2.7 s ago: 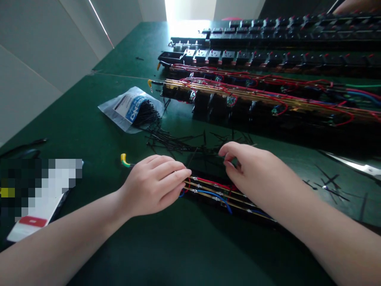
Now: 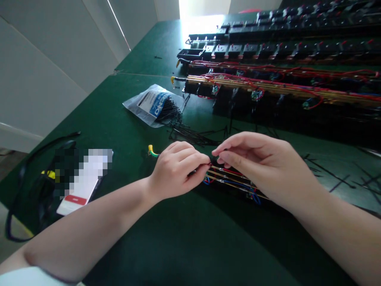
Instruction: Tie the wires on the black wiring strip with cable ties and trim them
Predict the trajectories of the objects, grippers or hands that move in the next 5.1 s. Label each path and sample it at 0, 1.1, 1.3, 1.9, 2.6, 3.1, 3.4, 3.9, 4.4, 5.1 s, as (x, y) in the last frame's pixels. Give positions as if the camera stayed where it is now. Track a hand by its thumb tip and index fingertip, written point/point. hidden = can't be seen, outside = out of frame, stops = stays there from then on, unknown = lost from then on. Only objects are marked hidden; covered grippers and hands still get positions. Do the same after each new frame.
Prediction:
black cable tie: (212, 160) (211, 161) (212, 159) (208, 165) stops
left hand: (206, 162)/(207, 165) (198, 174)/(205, 178) (201, 171)/(201, 180) (206, 179)/(201, 184) (213, 177)/(208, 176) (214, 173)/(207, 175) (215, 172)/(206, 175) stops
right hand: (217, 153)/(215, 154) (218, 156)/(211, 160) (220, 152)/(212, 156) (216, 159)/(208, 166) (214, 163)/(211, 166) (216, 164)/(211, 168) stops

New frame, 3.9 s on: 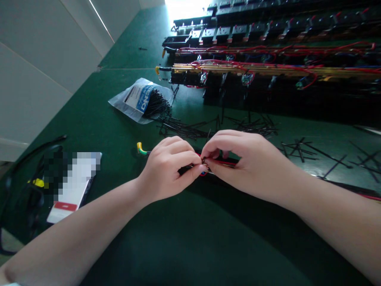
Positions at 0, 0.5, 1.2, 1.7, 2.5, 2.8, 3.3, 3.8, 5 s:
left hand: (204, 163)/(197, 168) (204, 162)/(197, 166) (205, 164)/(197, 166) (202, 161)/(197, 164) (192, 161)/(192, 168) (195, 160)/(195, 163) (194, 163)/(189, 170) (198, 162)/(199, 165) (195, 168)/(203, 175)
right hand: (208, 160)/(204, 162) (207, 160)/(204, 163) (208, 158)/(203, 162) (206, 159)/(203, 164) (211, 155)/(210, 165) (210, 153)/(201, 161) (210, 152)/(207, 162) (209, 152)/(207, 158) (201, 167)/(201, 168)

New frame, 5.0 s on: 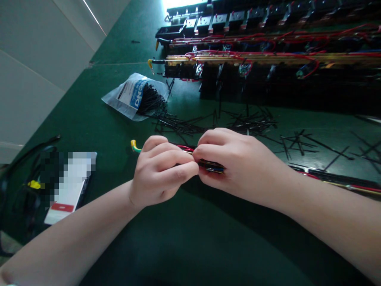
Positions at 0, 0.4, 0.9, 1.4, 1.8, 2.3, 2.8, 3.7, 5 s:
black wiring strip with coloured wires: (259, 169) (259, 171) (260, 172) (262, 174) (258, 173) (260, 172) (263, 173) (286, 187) (327, 196)
black cable tie: (196, 161) (196, 164) (195, 166) (197, 174) (197, 175) (196, 172) stops
left hand: (190, 165)/(198, 171) (188, 166)/(197, 175) (190, 171)/(197, 178) (198, 185)/(201, 193) (194, 184)/(194, 200) (192, 178)/(197, 194) (205, 183)/(205, 189) (203, 180)/(203, 187) (179, 134)/(185, 130)
right hand: (197, 164)/(197, 164) (197, 165)/(196, 164) (198, 168)/(194, 166) (200, 169)/(195, 167) (198, 167)/(194, 165) (196, 166)/(194, 165) (194, 170)/(194, 169) (192, 170)/(190, 166) (334, 159)/(314, 158)

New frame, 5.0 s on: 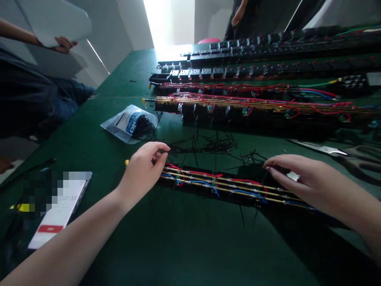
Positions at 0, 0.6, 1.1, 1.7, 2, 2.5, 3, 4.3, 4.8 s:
black wiring strip with coloured wires: (247, 191) (247, 191) (247, 191) (247, 191) (247, 191) (247, 191) (264, 195) (259, 193) (258, 193)
black cable tie: (264, 176) (266, 175) (266, 176) (231, 178) (218, 171) (218, 183) (221, 173) (221, 175) (220, 178)
left hand: (164, 154)/(169, 151) (174, 141)/(177, 144) (175, 137)/(179, 140) (180, 133)/(183, 136) (198, 141)/(198, 143) (229, 206)/(225, 202) (221, 191)/(218, 192) (217, 191)/(217, 198) (215, 192)/(217, 198)
right hand: (269, 170)/(263, 170) (267, 168)/(264, 170) (268, 168)/(263, 171) (241, 178)/(231, 179) (222, 162)/(217, 170) (219, 178)/(223, 184) (222, 166)/(221, 167) (220, 171)/(224, 167) (220, 171)/(224, 173)

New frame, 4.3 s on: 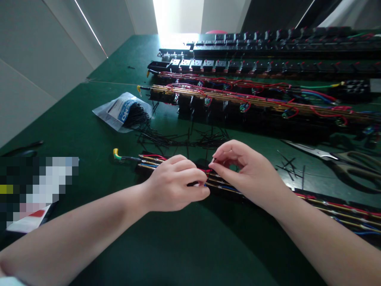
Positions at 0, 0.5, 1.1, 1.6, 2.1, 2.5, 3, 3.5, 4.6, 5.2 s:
black wiring strip with coloured wires: (245, 189) (245, 189) (243, 187) (242, 186) (238, 187) (238, 188) (237, 188) stops
black cable tie: (210, 169) (209, 172) (208, 175) (207, 175) stops
left hand: (204, 185)/(204, 191) (202, 186)/(204, 191) (210, 185)/(203, 186) (207, 178)/(192, 181) (206, 178)/(195, 178) (207, 179)/(192, 177) (208, 180)/(186, 175) (208, 179)/(186, 176) (214, 184)/(186, 186) (210, 180)/(189, 184)
right hand: (210, 165)/(214, 161) (209, 165)/(213, 167) (210, 172)/(211, 174) (209, 171)/(213, 174) (209, 173)/(208, 172) (209, 175)/(207, 174) (212, 175)/(225, 180) (212, 176)/(226, 182) (212, 176)/(218, 180) (209, 175)/(207, 179)

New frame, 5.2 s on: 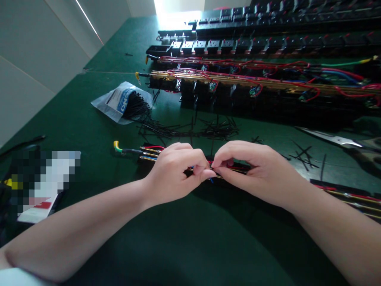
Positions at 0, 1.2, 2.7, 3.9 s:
black cable tie: (211, 167) (215, 168) (214, 166) (209, 176)
left hand: (217, 171)/(194, 176) (207, 170)/(213, 169) (207, 173)/(207, 175) (213, 188)/(209, 194)
right hand: (215, 167)/(214, 171) (222, 166)/(220, 173) (225, 166)/(222, 168) (212, 177)/(212, 179)

